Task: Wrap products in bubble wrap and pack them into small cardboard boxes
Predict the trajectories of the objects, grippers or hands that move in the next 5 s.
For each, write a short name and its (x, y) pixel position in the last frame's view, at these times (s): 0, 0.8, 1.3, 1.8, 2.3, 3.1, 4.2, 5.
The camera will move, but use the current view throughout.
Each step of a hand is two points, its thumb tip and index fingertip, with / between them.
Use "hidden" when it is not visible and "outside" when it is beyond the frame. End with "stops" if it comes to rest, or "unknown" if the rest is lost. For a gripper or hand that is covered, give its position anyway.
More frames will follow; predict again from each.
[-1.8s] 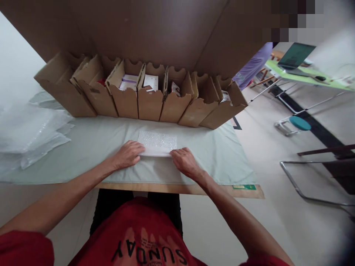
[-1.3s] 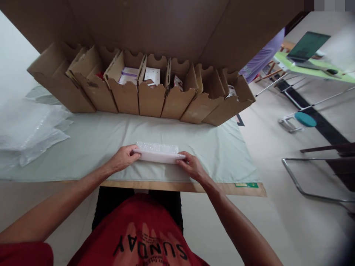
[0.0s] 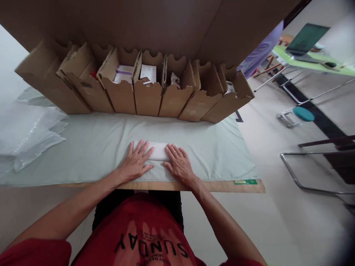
bubble wrap sheet: (157, 151) (159, 149) (156, 155) (156, 165) (156, 158) (176, 145) hidden hidden
left hand: (152, 164)/(154, 149) (154, 162)/(156, 159) (153, 156)/(156, 152) (149, 153)/(149, 154) (153, 161)/(155, 150) (177, 147)/(175, 146) (171, 158)/(169, 160) (166, 160)/(165, 162)
right hand: (164, 161)/(164, 147) (166, 152)/(167, 148) (154, 155)/(154, 152) (160, 155)/(156, 156) (168, 160)/(163, 146) (179, 149)/(179, 148) (205, 81)/(205, 80) (199, 85)/(200, 86)

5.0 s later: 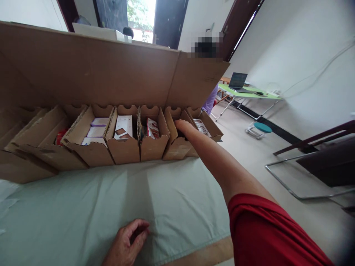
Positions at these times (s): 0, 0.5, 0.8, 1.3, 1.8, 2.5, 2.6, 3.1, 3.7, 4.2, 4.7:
bubble wrap sheet: hidden (180, 135) (188, 139) (179, 205) outside stops
small cardboard box with snacks: (177, 137) (177, 137) (177, 137) (177, 137) (181, 154) (189, 203) (182, 220) (173, 210) (166, 204) (120, 196) (141, 192)
left hand: (149, 231)/(150, 229) (139, 236)/(143, 232) (142, 244)/(146, 239) (136, 235)/(140, 232) (133, 241)/(138, 236) (145, 256)/(146, 230) outside/(145, 219) outside/(152, 243) (114, 238)/(124, 206) outside/(51, 215) unknown
right hand: (172, 127)/(173, 126) (186, 131)/(185, 131) (190, 135)/(183, 133) unknown

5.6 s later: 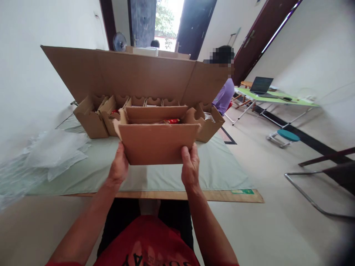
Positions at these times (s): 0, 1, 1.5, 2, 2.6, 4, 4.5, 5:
small cardboard box with snacks: (158, 136) (174, 138) (169, 156) (170, 157) (201, 140) (192, 121) stops
left hand: (122, 141)/(132, 133) (136, 145)/(143, 135) (160, 197)/(154, 176) (158, 179)/(153, 162) (189, 159)/(186, 143) (175, 168)/(178, 158) (102, 163)/(104, 157) (56, 151)/(59, 151)
right hand: (186, 147)/(187, 136) (201, 146)/(195, 141) (192, 138)/(181, 139) (173, 185)/(180, 169) (202, 156)/(205, 149) (181, 124)/(178, 119) (152, 147)/(150, 146) (148, 164)/(147, 165)

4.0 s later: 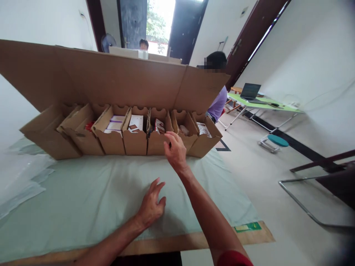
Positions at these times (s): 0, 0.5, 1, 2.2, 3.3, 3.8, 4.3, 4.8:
bubble wrap sheet: hidden outside outside (109, 234) (186, 215) (171, 239) (134, 200) (137, 200)
bubble wrap sheet: hidden hidden hidden (116, 212) (133, 200) (133, 200) (133, 200) hidden
left hand: (161, 197)/(165, 183) (55, 203)/(60, 192) outside (107, 211)/(103, 192) (105, 199)/(103, 185) (147, 226)/(156, 225) (112, 197)/(115, 187) (112, 199)/(113, 182)
right hand: (167, 142)/(163, 135) (128, 176)/(128, 172) (121, 202)/(122, 201) (126, 203)/(127, 202) (199, 191)/(200, 190) (186, 205)/(188, 204) (162, 190)/(163, 186) (163, 191)/(165, 181)

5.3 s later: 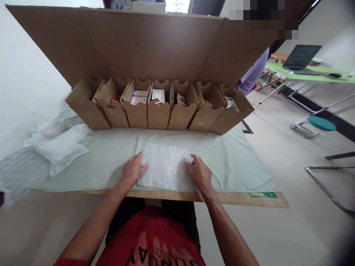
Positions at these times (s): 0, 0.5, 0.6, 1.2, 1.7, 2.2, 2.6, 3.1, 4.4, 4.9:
left hand: (144, 164)/(142, 153) (159, 172)/(161, 160) (157, 173)/(159, 160) (144, 167)/(142, 155) (143, 163)/(140, 164) (140, 160)/(139, 151) (141, 160)/(138, 161) (142, 160)/(143, 161) (142, 167)/(142, 165) (151, 192)/(153, 185)
right hand: (188, 162)/(190, 157) (173, 171)/(173, 161) (180, 172)/(180, 163) (186, 171)/(185, 165) (187, 167)/(190, 164) (188, 165)/(189, 164) (188, 163)/(187, 163) (187, 164)/(189, 165) (187, 152)/(185, 153) (179, 176)/(176, 165)

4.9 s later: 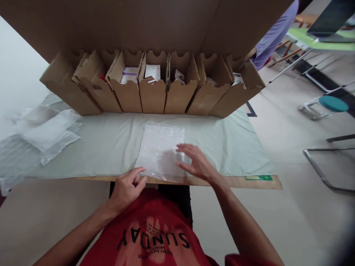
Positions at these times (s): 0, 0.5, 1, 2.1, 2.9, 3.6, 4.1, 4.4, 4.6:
bubble wrap sheet: (161, 151) (161, 149) (161, 150) (163, 151) (164, 149) (165, 147) (164, 147) (165, 144) (164, 149)
left hand: (145, 176)/(147, 170) (144, 178)/(151, 167) (146, 177)/(151, 169) (148, 180)/(151, 172) (149, 165)/(152, 164) (147, 153)/(147, 142) (150, 165)/(158, 157) (146, 159)/(155, 156) (145, 155)/(149, 156)
right hand: (174, 160)/(172, 149) (172, 183)/(167, 172) (175, 178)/(170, 176) (175, 183)/(170, 179) (181, 170)/(180, 168) (181, 156)/(183, 148) (177, 165)/(174, 153) (179, 159)/(174, 160) (178, 162)/(177, 158)

